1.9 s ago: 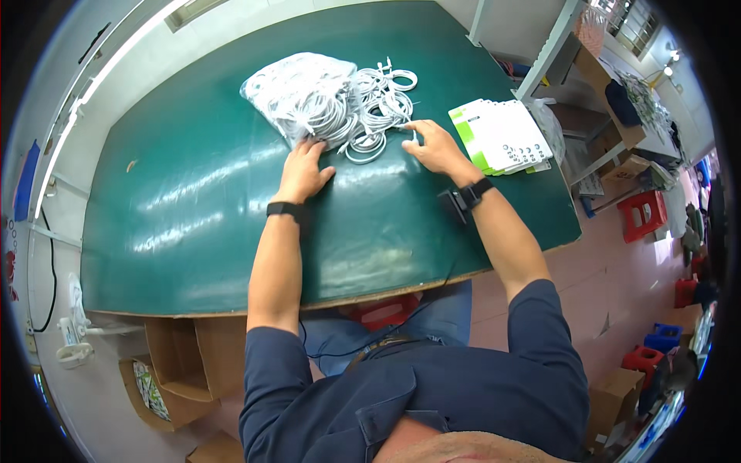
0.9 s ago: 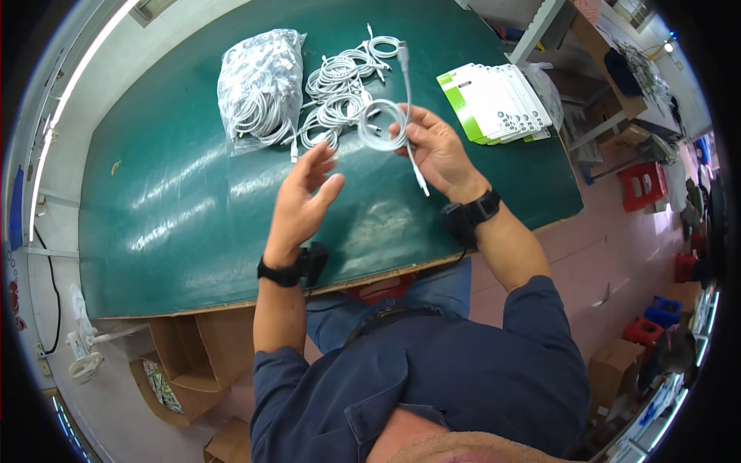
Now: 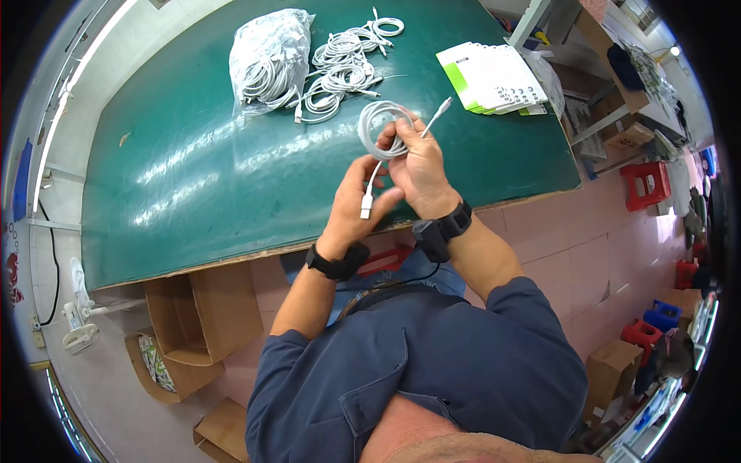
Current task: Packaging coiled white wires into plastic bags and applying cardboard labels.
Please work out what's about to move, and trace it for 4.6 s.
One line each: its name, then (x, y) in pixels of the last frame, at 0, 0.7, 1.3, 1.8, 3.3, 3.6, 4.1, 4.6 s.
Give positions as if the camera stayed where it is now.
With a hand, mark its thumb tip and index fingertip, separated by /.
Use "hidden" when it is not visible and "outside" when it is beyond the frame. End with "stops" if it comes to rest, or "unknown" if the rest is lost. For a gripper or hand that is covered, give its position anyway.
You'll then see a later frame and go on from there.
coiled white cable: (386, 128) (362, 199) (364, 225) (370, 181) (330, 172) (327, 178) (337, 153) (430, 167)
green and white label card: (478, 78) (478, 78) (478, 78) (478, 78) (414, 150) (394, 157) (394, 158) (386, 140)
left hand: (386, 177)/(379, 159) (351, 195)/(366, 206) (381, 256)/(372, 244) (380, 204)/(371, 207) (347, 183)/(341, 195) (345, 180)/(339, 191) (344, 199)/(329, 164) (511, 199)/(522, 167)
right hand: (403, 122)/(394, 110) (370, 202)/(359, 186) (375, 234)/(343, 201) (380, 203)/(357, 151) (413, 113)/(424, 100) (403, 119)/(414, 105) (425, 132)/(433, 121) (599, 262)/(593, 260)

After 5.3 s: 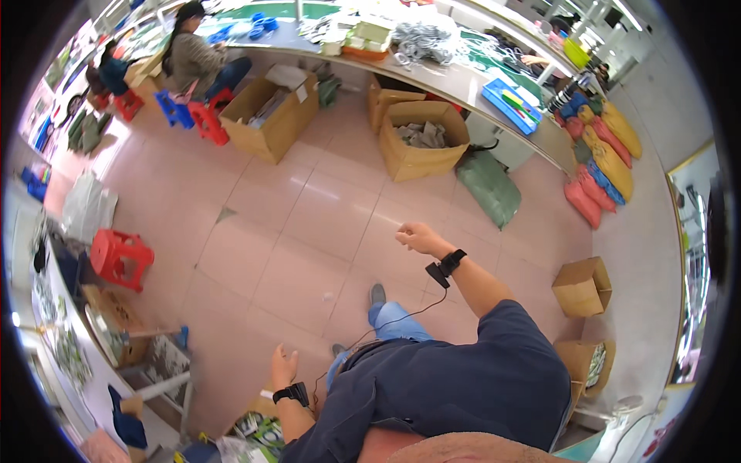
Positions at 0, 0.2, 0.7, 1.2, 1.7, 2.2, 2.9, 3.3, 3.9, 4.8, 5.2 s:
clear plastic zip-tie bag: hidden hidden (503, 77) (503, 77) (503, 77) (503, 68) (412, 61) (344, 219) (387, 439) outside outside
bundle of white zip ties: hidden hidden hidden hidden hidden hidden (407, 63) (344, 224) (390, 445) outside outside
left hand: (295, 353)/(280, 346) (294, 309)/(280, 303) (305, 251)/(295, 250) (324, 194)/(318, 199) (361, 177)/(352, 184) (380, 173)/(371, 180) (413, 230)/(405, 239) (451, 306)/(451, 312) (463, 309)/(461, 302) (485, 441)/(483, 441) outside
right hand: (396, 236)/(398, 238) (421, 193)/(421, 197) (448, 90)/(449, 95) (465, 77)/(466, 83) (494, 82)/(498, 82) (505, 68)/(511, 66) (426, 52)/(419, 47) (340, 184)/(329, 189) (367, 448)/(364, 455) outside outside

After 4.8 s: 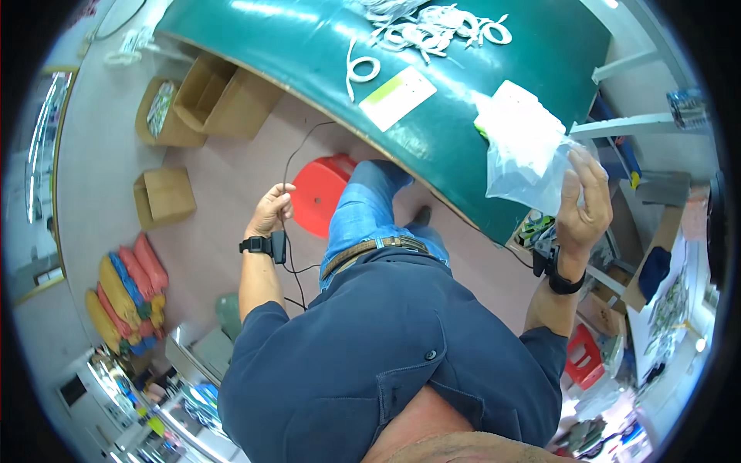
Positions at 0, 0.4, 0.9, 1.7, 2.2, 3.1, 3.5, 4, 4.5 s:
clear plastic zip-tie bag: (533, 166) (485, 110) (419, 95) (340, 68) (330, 74) (346, 90) (344, 91) (347, 86) (349, 86)
bundle of white zip ties: (521, 150) (492, 97) (424, 81) (323, 79) (314, 74) (332, 88) (333, 88) (339, 83) (342, 84)
left hand: (289, 194)/(293, 189) (279, 94)/(280, 92) (273, 96)/(276, 91) (324, 72)/(343, 68) (316, 61)/(332, 63) (326, 68)/(340, 69) (325, 67)/(339, 67) (331, 73)/(340, 71) (334, 76)/(340, 74)
right hand: (570, 170)/(572, 153) (521, 128)/(528, 119) (440, 112)/(448, 105) (371, 66)/(378, 58) (350, 79)/(364, 65) (332, 94)/(349, 90) (325, 91)/(343, 84) (331, 78)/(339, 72) (335, 75)/(342, 73)

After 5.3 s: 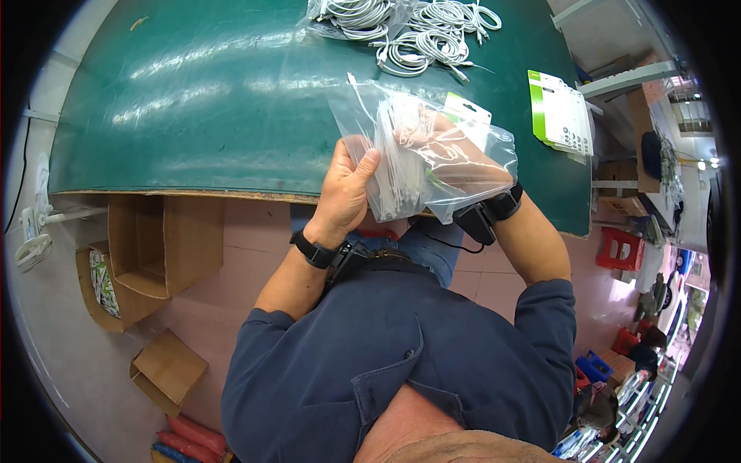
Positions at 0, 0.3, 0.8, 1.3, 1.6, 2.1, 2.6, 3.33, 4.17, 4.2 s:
bundle of white zip ties: (397, 156) (398, 160) (393, 165) (393, 164) (399, 161) (404, 159) (410, 160) (415, 159) (416, 153) (417, 152)
left hand: (372, 148)/(374, 138) (376, 154)/(376, 146) (362, 144)/(366, 143) (362, 143)/(365, 141) (378, 153)/(377, 145) (376, 154)/(373, 146) (405, 174)/(389, 150) (400, 172)/(390, 153) (394, 168)/(398, 148) (394, 168)/(398, 148)
right hand: (396, 138)/(387, 127) (388, 152)/(384, 135) (387, 162)/(388, 139) (385, 164)/(384, 142) (392, 147)/(391, 128) (401, 133)/(399, 129) (405, 150)/(400, 128) (407, 134)/(404, 123) (412, 128)/(404, 127) (412, 128)/(404, 127)

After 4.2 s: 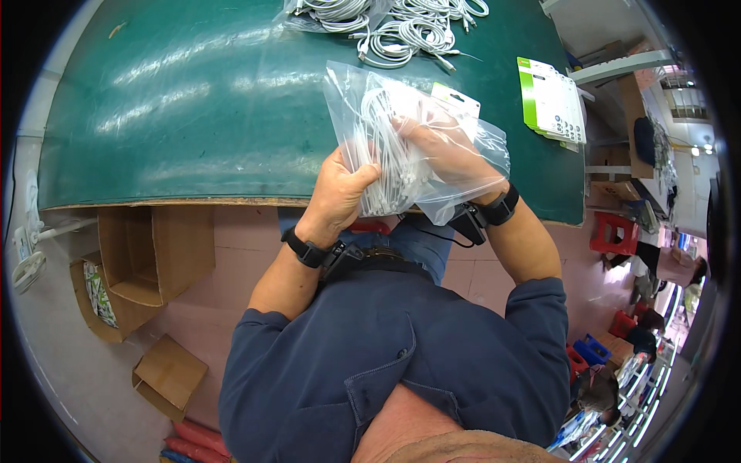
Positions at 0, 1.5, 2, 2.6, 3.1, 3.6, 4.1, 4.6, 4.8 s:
clear plastic zip-tie bag: (411, 144) (395, 139) (390, 139) (384, 138) (395, 135) (400, 140) (377, 138) (366, 126) (356, 119)
bundle of white zip ties: (403, 148) (421, 139) (424, 138) (440, 134) (407, 135) (408, 140) (429, 127) (443, 105) (467, 93)
left hand: (380, 165)/(383, 143) (364, 153)/(373, 140) (357, 150)/(368, 135) (356, 152)/(368, 135) (383, 152)/(389, 132) (389, 157)/(393, 143) (370, 151)/(373, 136) (354, 147)/(355, 135) (348, 147)/(348, 134)
right hand: (397, 123)/(389, 122) (407, 121)/(400, 108) (404, 131)/(400, 117) (423, 116)/(417, 102) (380, 136)/(391, 143) (380, 129)/(381, 123) (393, 127)/(390, 109) (412, 88)/(406, 76) (435, 76)/(432, 69)

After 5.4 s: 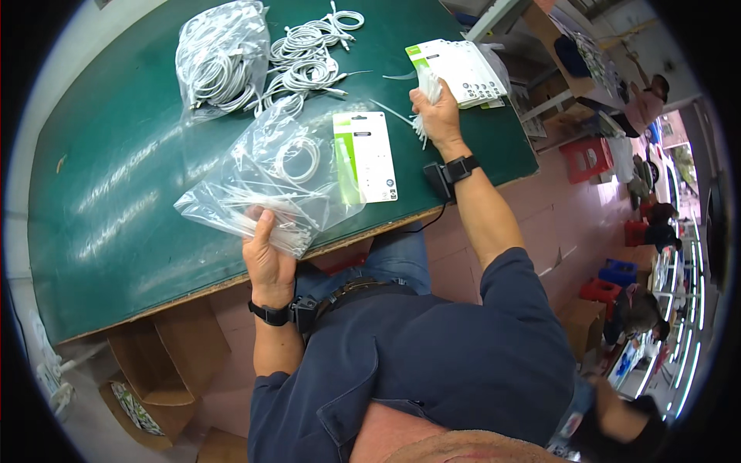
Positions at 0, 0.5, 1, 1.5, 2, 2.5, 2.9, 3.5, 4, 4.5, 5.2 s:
clear plastic zip-tie bag: (272, 183) (273, 185) (280, 179) (289, 174) (262, 169) (230, 174) (315, 195) (336, 163) (327, 163) (328, 164) (344, 171)
left hand: (268, 216)/(262, 202) (267, 213)/(261, 197) (268, 211)/(266, 188) (255, 222)/(261, 194) (270, 237)/(227, 220) (210, 240)/(199, 220) (252, 237)/(257, 214) (267, 331)/(258, 321) (324, 360)/(321, 353) (237, 404)/(235, 408) (207, 335)/(207, 344)
right hand: (416, 86)/(422, 83) (410, 93)/(420, 79) (354, 145)/(342, 139) (314, 117)/(313, 131) (298, 106)/(285, 132) (287, 166)/(274, 183) (382, 160)/(366, 153) (397, 115)/(388, 117) (384, 109)/(376, 110) (386, 105)/(379, 106) (413, 118)/(400, 116)

